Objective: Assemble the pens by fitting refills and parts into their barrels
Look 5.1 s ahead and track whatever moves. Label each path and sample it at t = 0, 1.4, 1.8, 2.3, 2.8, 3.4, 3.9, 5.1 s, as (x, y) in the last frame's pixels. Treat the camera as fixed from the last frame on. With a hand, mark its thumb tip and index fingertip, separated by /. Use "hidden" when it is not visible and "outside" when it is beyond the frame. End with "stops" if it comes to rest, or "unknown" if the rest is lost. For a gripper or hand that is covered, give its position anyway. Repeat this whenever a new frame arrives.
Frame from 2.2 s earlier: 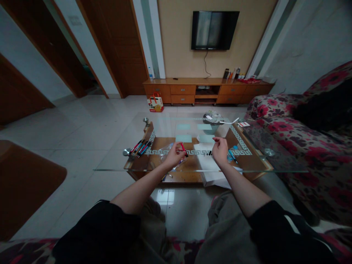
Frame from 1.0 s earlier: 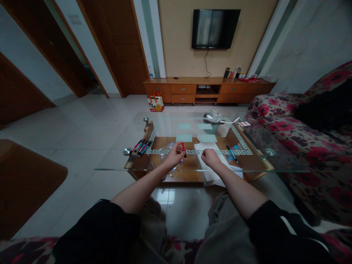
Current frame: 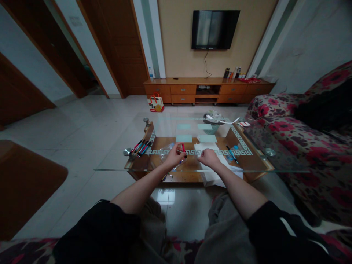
red pen barrel: (184, 150) (189, 158) (190, 157) (190, 157) (191, 158) (191, 160) (191, 163) (189, 161)
thin pen refill: hidden (199, 146) (197, 149) (195, 151) (195, 152) (192, 152) (191, 152) (187, 150)
left hand: (186, 153)/(184, 144) (189, 162)/(193, 161) (191, 161)/(193, 160) (192, 160)/(193, 160) (193, 161)/(193, 161) (193, 165)/(192, 153) (193, 163)/(194, 151) (192, 160)/(190, 154)
right hand: (201, 158)/(203, 159) (199, 145)/(201, 145) (197, 146)/(197, 148) (197, 147)/(198, 151) (196, 147)/(197, 152) (192, 151)/(193, 153) (190, 154)/(190, 157) (205, 155)/(204, 153)

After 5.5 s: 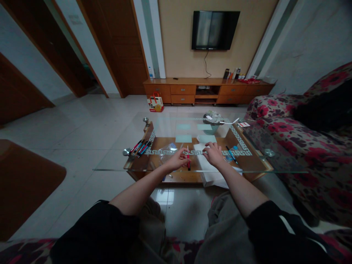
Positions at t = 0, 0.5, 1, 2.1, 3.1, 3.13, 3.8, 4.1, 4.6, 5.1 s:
thin pen refill: (188, 151) (189, 152) (191, 154) (193, 156) (192, 157) (192, 157) (191, 156) stops
left hand: (191, 161)/(190, 154) (192, 162)/(190, 154) (192, 165)/(193, 155) (193, 167)/(195, 158) (194, 165)/(194, 162) (194, 166)/(195, 162) (193, 165)/(192, 161) stops
right hand: (204, 153)/(203, 152) (197, 150)/(199, 147) (196, 149)/(197, 148) (195, 150)/(195, 148) (194, 153)/(194, 149) (194, 153)/(194, 149) (192, 153)/(192, 147) (212, 142)/(210, 140) (216, 155)/(211, 147) (214, 153)/(210, 148)

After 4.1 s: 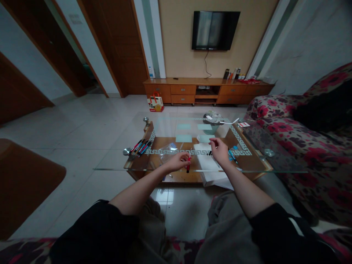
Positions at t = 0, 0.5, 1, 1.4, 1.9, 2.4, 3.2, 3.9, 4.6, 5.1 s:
red pen barrel: (189, 164) (188, 164) (188, 163) (188, 163) (188, 163) (188, 164) (187, 158) stops
black pen grip section: (212, 153) (212, 152) (212, 151) (212, 150) (213, 149) (214, 150) (201, 146) (198, 149) (198, 149) (194, 153)
right hand: (212, 142)/(210, 140) (216, 154)/(210, 147) (214, 153)/(210, 147) (215, 153)/(210, 147) (214, 152)/(210, 147) (216, 149)/(212, 145) (203, 143)/(204, 141) (201, 145)/(202, 143) (201, 146)/(201, 143) (197, 150)/(196, 147)

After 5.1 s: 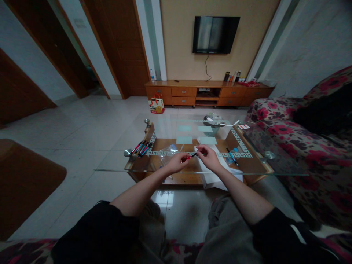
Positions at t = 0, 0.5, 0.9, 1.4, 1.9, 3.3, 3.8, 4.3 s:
right hand: (198, 152)/(197, 149) (196, 155)/(195, 150) (195, 154)/(194, 153) (195, 157)/(194, 156) (195, 157)/(194, 156) (194, 155)/(196, 163) stops

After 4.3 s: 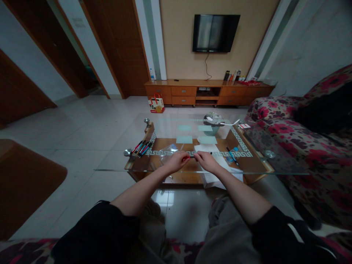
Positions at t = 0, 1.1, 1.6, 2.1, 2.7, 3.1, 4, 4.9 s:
black pen grip section: (192, 156) (191, 156) (192, 149) (187, 144) (192, 149) (192, 150) (192, 151) (192, 154)
short black pen part: (211, 153) (211, 153) (211, 154) (210, 154) (204, 147) (201, 147) (198, 150) (196, 154)
left hand: (189, 159)/(189, 160) (189, 159)/(190, 159) (189, 157)/(190, 156) (189, 153)/(188, 153) (188, 155)/(189, 154) (184, 155)/(187, 153) (185, 155)/(188, 153) (187, 159)/(192, 155)
right hand: (195, 155)/(196, 161) (193, 156)/(195, 161) (200, 148)/(200, 148) (212, 154)/(209, 149) (206, 146)/(206, 147) (204, 148)/(202, 146) (202, 150)/(199, 148) (196, 156)/(193, 152)

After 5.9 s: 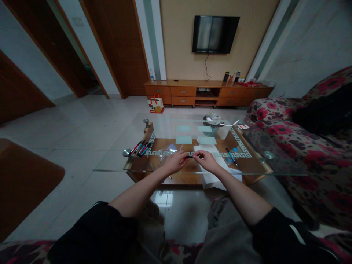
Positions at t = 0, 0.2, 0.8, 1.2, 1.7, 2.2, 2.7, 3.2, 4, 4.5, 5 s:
short black pen part: (196, 156) (196, 156) (208, 150) (208, 153) hidden hidden hidden hidden hidden hidden hidden
small silver pen tip: hidden hidden hidden hidden (208, 154) (197, 153) (195, 154) (194, 154) (194, 157) (194, 158) hidden
right hand: (194, 157)/(194, 157) (194, 157)/(193, 157) (206, 151)/(204, 148) (209, 156)/(208, 153) (209, 156)/(208, 154) (198, 152)/(198, 153) (197, 153)/(197, 153) (196, 154)/(196, 155) (195, 158)/(195, 157) (194, 157)/(195, 161) (194, 156)/(196, 165)

